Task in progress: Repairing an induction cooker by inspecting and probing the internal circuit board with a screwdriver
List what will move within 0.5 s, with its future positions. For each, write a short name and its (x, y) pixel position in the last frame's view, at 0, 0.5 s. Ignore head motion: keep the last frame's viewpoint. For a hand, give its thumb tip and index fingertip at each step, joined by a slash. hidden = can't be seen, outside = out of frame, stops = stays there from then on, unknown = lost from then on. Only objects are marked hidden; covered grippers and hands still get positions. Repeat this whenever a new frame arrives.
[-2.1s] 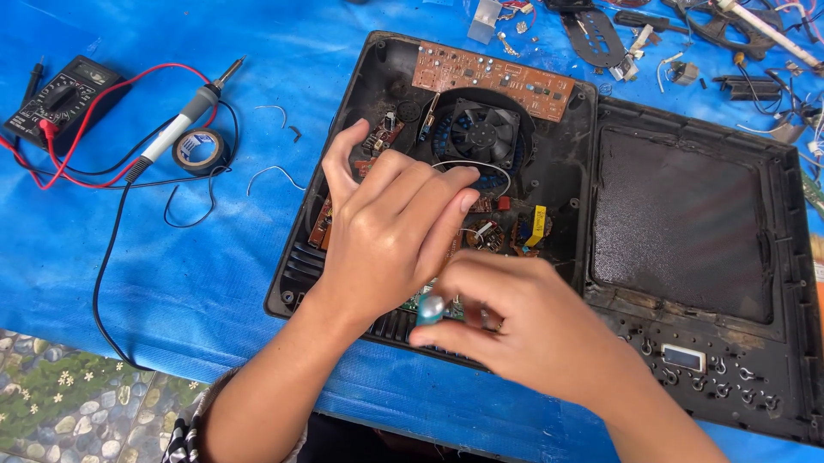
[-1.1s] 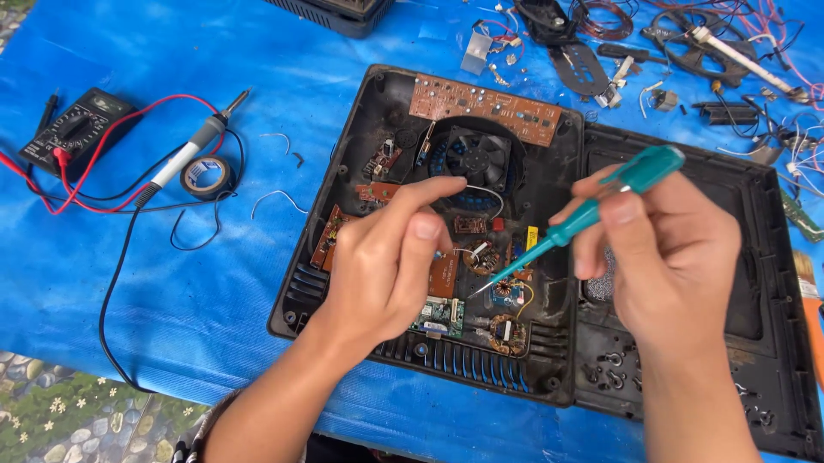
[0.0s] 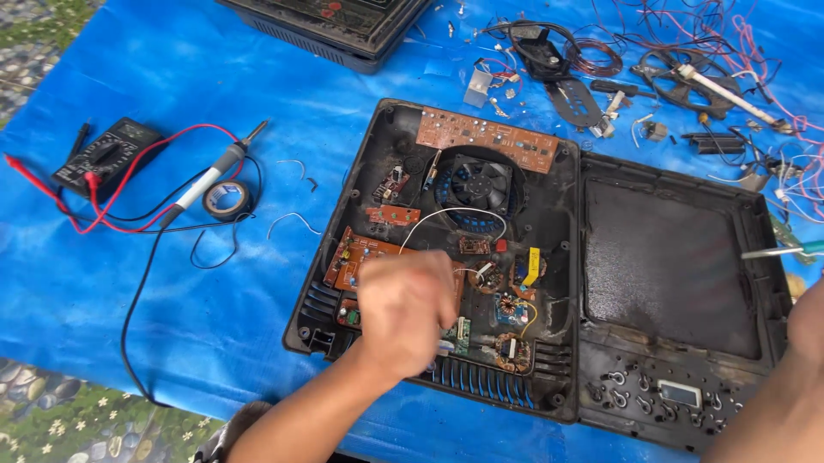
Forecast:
teal screwdriver: (731, 240) outside
left hand: (417, 270)/(439, 319) (298, 268)/(429, 125)

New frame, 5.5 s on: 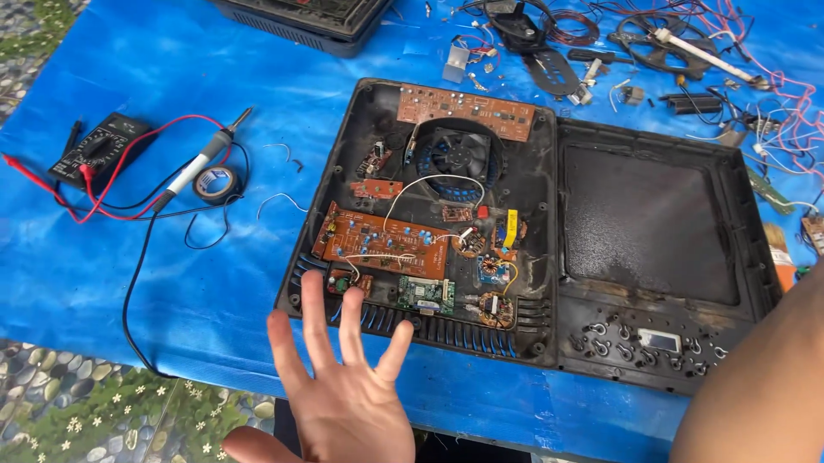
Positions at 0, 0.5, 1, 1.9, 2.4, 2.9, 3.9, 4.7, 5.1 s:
teal screwdriver: hidden hidden hidden hidden (626, 272) (576, 269) (603, 274) (607, 271) (646, 271)
short white wire: (279, 195) (279, 195) (279, 195) (279, 195) (279, 195) (279, 195) (283, 191) (278, 145) (359, 97)
right hand: (225, 448)/(272, 311) (219, 450)/(267, 318) (232, 452)/(312, 308) (593, 374)/(565, 440) (590, 277)/(618, 262) (559, 274)/(561, 267) (588, 264)/(596, 251) (602, 275)/(608, 251) (636, 277)/(652, 249)

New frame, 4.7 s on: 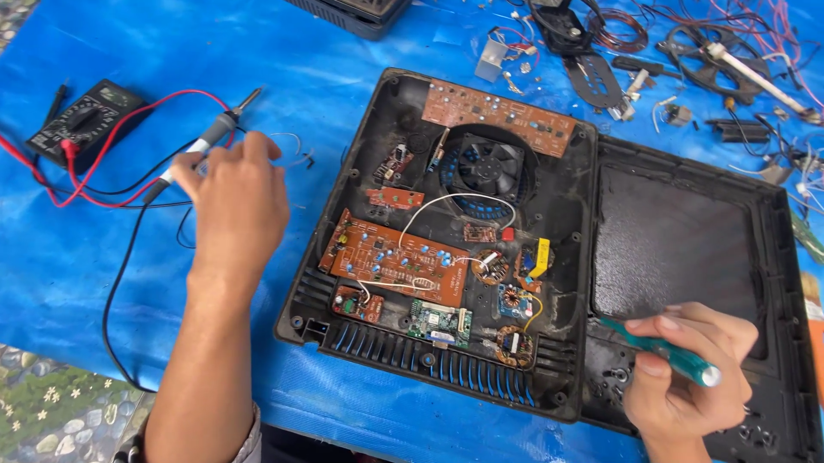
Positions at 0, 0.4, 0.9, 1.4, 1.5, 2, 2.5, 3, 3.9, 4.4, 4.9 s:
teal screwdriver: (657, 346) (708, 358) (586, 429) (632, 417) (640, 417) (619, 425) (603, 421) (650, 393) (665, 381) (672, 383) (630, 398)
short white wire: (291, 162) (434, 162) (533, 367) (546, 334) (540, 328) (537, 354) (546, 338) (583, 319) (639, 335) (648, 335) (601, 331)
left hand: (272, 175)/(272, 161) (373, 182)/(388, 183) (521, 348)/(519, 348) (492, 305)/(507, 308) (488, 302)/(498, 306) (502, 314)/(509, 317) (526, 345)/(545, 336) (491, 320)/(515, 310) (476, 315)/(501, 306) (475, 320)/(499, 306) (520, 365)/(531, 333)
right hand: (653, 352)/(658, 319) (696, 364)/(715, 331) (538, 387)/(552, 362) (590, 359)/(588, 350) (593, 359)/(591, 350) (572, 386)/(556, 353) (548, 367)/(547, 356) (592, 338)/(587, 330) (602, 331)/(607, 327) (613, 331)/(613, 327) (586, 344)/(579, 338)

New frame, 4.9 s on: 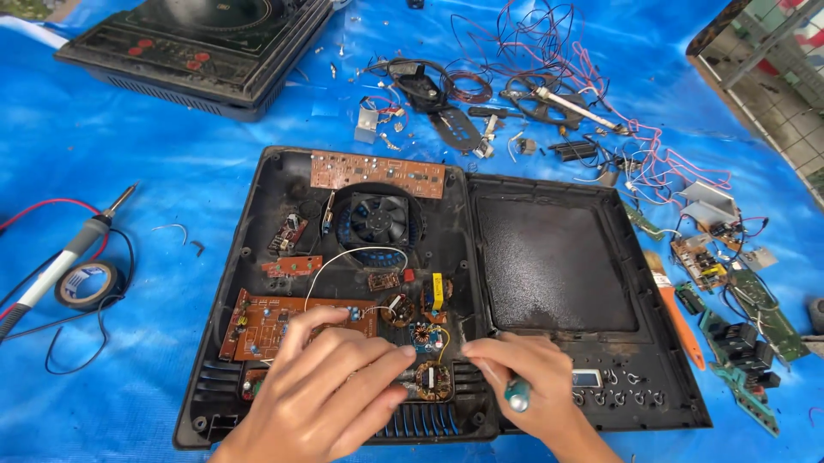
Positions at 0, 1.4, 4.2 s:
short white wire: (463, 340) (448, 360) (447, 327)
left hand: (403, 390)/(407, 358) (423, 369)/(425, 361) outside
right hand: (475, 354)/(467, 350) (470, 355)/(466, 350) (488, 344)/(485, 338)

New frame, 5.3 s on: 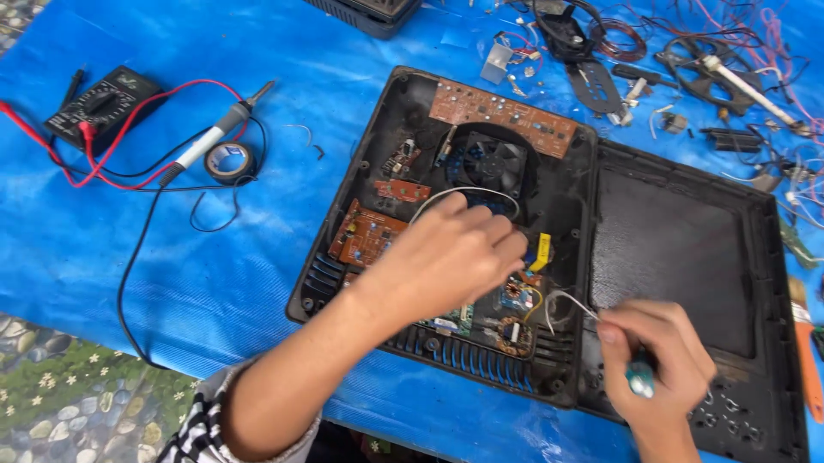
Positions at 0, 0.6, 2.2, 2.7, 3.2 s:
teal screwdriver: (640, 374) hidden (645, 396) hidden hidden
short white wire: (566, 296) (467, 430) (591, 334) (604, 296) hidden
left hand: (520, 263)/(505, 254) (544, 262)/(577, 230) (600, 378)/(610, 308) (564, 291)/(571, 273) (344, 104)/(305, 64)
right hand: (610, 321)/(604, 319) (500, 436)/(522, 441) (625, 346)/(617, 340) (613, 307)/(615, 308) unknown

